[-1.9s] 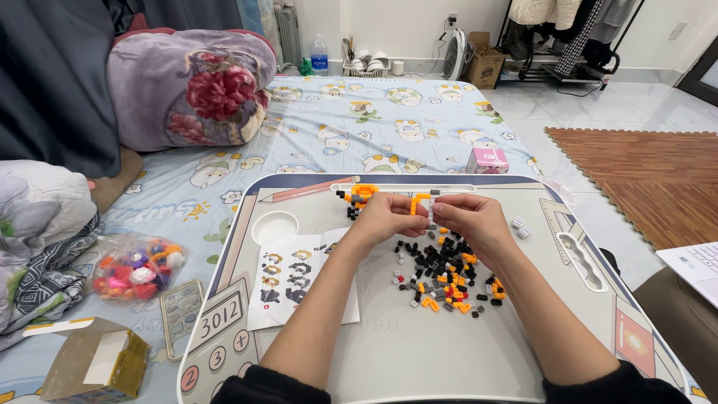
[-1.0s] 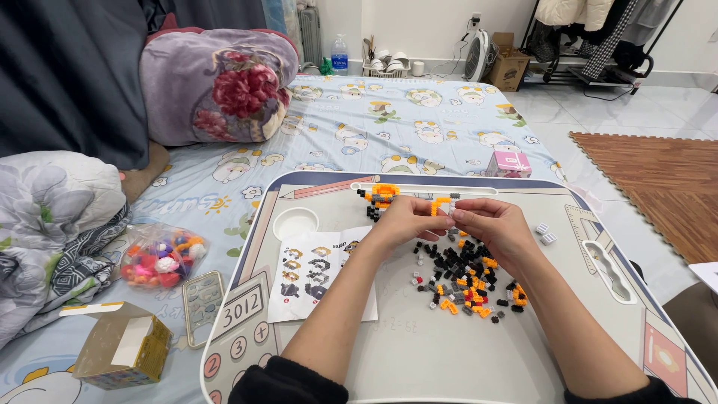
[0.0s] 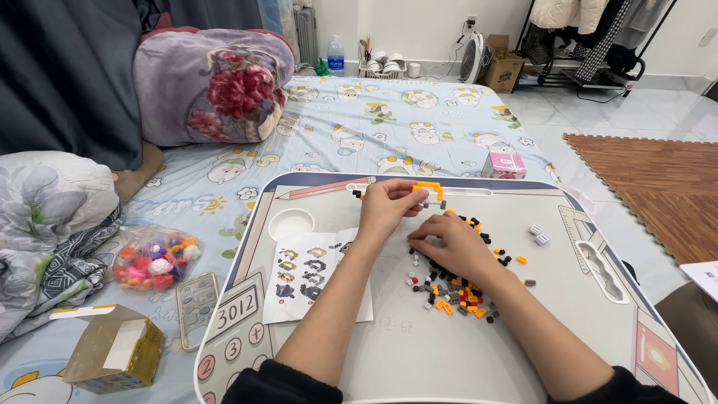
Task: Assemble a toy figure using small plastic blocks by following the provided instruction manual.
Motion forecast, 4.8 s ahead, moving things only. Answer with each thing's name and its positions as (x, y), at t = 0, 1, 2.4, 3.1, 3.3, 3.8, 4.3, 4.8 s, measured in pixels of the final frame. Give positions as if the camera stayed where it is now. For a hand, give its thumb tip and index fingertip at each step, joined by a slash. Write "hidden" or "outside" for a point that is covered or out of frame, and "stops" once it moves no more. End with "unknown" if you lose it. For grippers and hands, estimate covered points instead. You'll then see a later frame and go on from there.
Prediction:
orange, gray and white block ring section: (429, 194) (439, 214) (447, 209) (446, 221) (448, 213) (444, 211) (457, 221) (458, 228)
tiny dark block: (411, 241) (452, 198) (453, 197) (462, 192) (470, 189) (471, 189) (460, 192) (446, 206)
left hand: (426, 195)/(420, 185) (447, 201)/(445, 195) (448, 226)/(443, 209) (446, 215)/(440, 217) (448, 215)/(442, 208) (448, 215)/(444, 211) (456, 220)/(449, 218) (457, 228)/(452, 222)
right hand: (412, 246)/(411, 241) (460, 205)/(454, 197) (455, 196)/(451, 194) (464, 193)/(462, 190) (471, 194)/(471, 187) (471, 194)/(472, 182) (464, 194)/(463, 188) (448, 206)/(446, 203)

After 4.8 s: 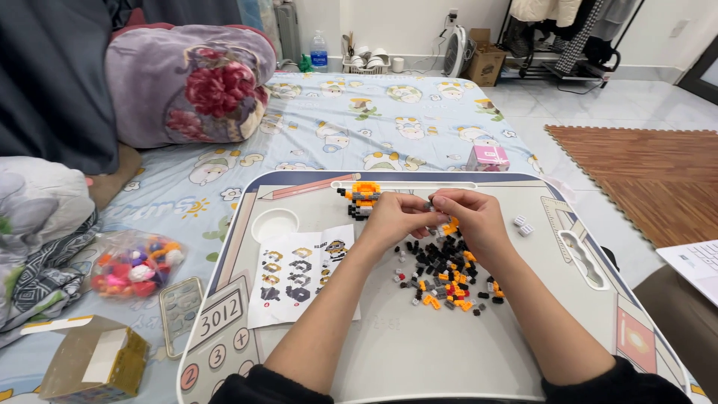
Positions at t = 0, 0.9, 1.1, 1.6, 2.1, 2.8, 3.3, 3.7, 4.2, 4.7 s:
orange, gray and white block ring section: (444, 221) (443, 218) (444, 219) (448, 211) (451, 199) (452, 198) (435, 181) (411, 169) (412, 175) (413, 180)
left hand: (444, 221)/(438, 215) (445, 214)/(438, 212) (444, 216)/(437, 212) (445, 211)/(443, 210) (443, 212)/(440, 194) (439, 203)/(439, 190) (427, 189)/(420, 181) (402, 173)/(400, 167) (399, 174)/(396, 171) (402, 178)/(398, 176)
right hand: (434, 200)/(433, 197) (437, 201)/(438, 198) (436, 202)/(435, 196) (441, 206)/(440, 185) (446, 215)/(445, 200) (446, 210)/(447, 193) (444, 191)/(443, 171) (420, 170)/(419, 154) (410, 194)/(413, 161) (413, 202)/(414, 167)

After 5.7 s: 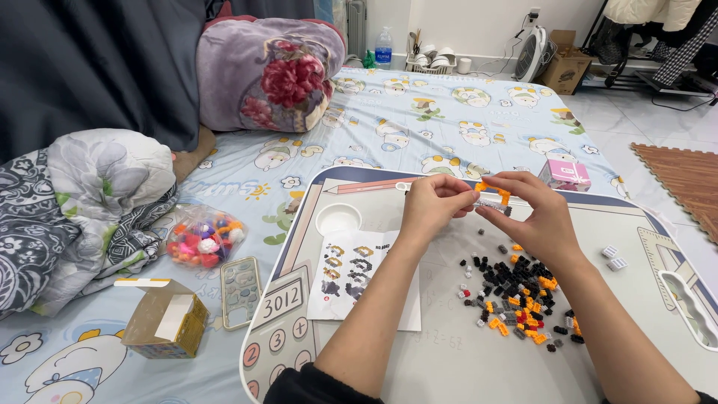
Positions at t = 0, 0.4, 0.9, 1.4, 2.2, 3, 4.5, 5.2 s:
orange, gray and white block ring section: (492, 198) (496, 199) (496, 200) (496, 200) (483, 196) (429, 195) (429, 191) (426, 179)
left hand: (477, 197)/(472, 191) (479, 198)/(475, 195) (479, 195)/(473, 192) (479, 195)/(475, 192) (404, 157)/(407, 167) (404, 188)/(405, 189) (416, 196)/(413, 187) (411, 185)/(410, 177)
right hand: (480, 210)/(483, 177) (481, 210)/(483, 180) (481, 211)/(483, 184) (481, 210)/(483, 184) (474, 210)/(476, 186) (413, 205)/(413, 184) (435, 202)/(430, 178) (435, 191)/(431, 167)

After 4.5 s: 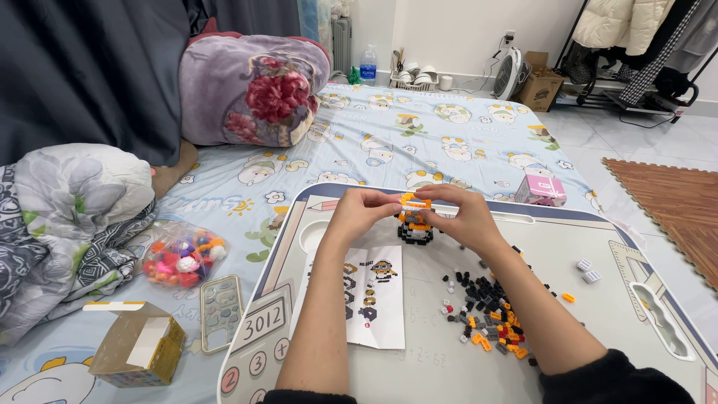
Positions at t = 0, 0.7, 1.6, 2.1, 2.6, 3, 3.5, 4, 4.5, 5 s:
orange, gray and white block ring section: (415, 203) (412, 192) (410, 205) (412, 205) (419, 206) (420, 206) (423, 208) (426, 208) stops
left hand: (403, 208)/(400, 199) (398, 198)/(397, 190) (394, 201)/(398, 202) (400, 208)/(401, 204) (404, 210)/(403, 204) (407, 211)/(405, 204) (411, 210)/(409, 202) (406, 203)/(406, 198) (384, 164)/(388, 163) (403, 233)/(408, 203)
right hand: (421, 214)/(416, 191) (421, 203)/(417, 181) (422, 212)/(414, 202) (425, 211)/(413, 205) (445, 212)/(428, 201) (441, 218)/(432, 204) (430, 221)/(428, 191) (437, 222)/(435, 199) stops

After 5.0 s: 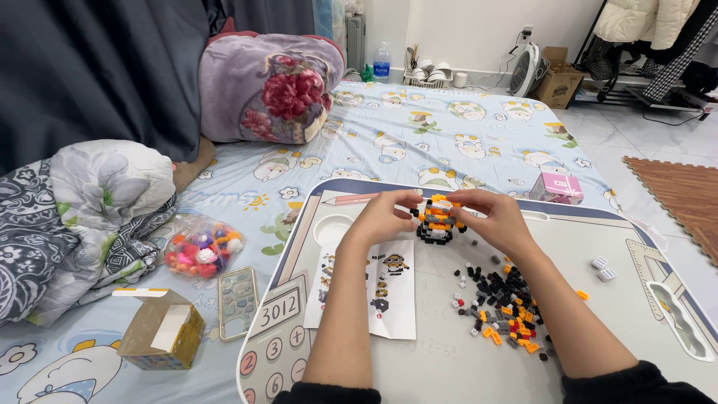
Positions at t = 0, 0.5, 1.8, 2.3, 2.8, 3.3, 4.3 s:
orange, gray and white block ring section: (442, 203) (468, 191) (465, 204) (470, 211) (447, 210) stops
left hand: (414, 230)/(419, 200) (420, 220)/(431, 193) (422, 222)/(432, 211) (418, 226)/(423, 209) (426, 221)/(429, 205) stops
right hand: (450, 215)/(448, 197) (478, 205)/(480, 190) (478, 212)/(478, 200) (478, 224)/(479, 209) (469, 208)/(466, 194) (434, 227)/(435, 200) (438, 228)/(436, 202)

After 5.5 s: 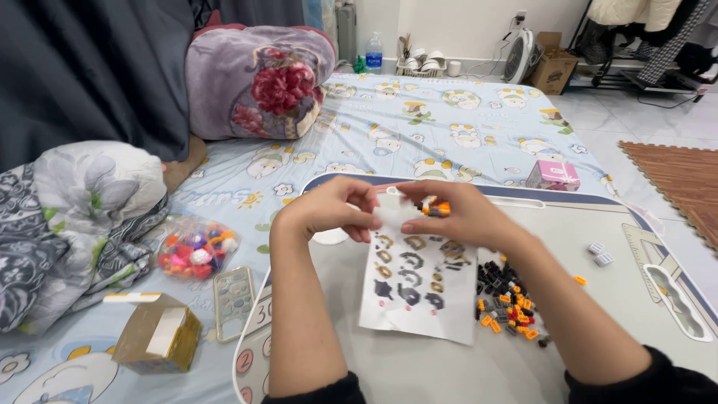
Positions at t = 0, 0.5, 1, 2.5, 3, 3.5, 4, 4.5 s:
paper instruction sheet: (418, 269) (539, 282) (543, 288) (534, 290) (534, 290) (534, 288) (533, 288) (513, 266)
left hand: (380, 227)/(377, 221) (450, 212)/(470, 195) (452, 232)/(494, 183) (450, 238)/(499, 184) (449, 236)/(498, 183) (448, 237)/(498, 184) (450, 237)/(496, 184) (440, 221)/(473, 173)
right hand: (403, 229)/(400, 189) (503, 205)/(484, 197) (513, 208)/(494, 198) (520, 215)/(496, 201) (518, 214)/(496, 201) (520, 214)/(498, 201) (519, 215)/(497, 200) (513, 192)/(491, 176)

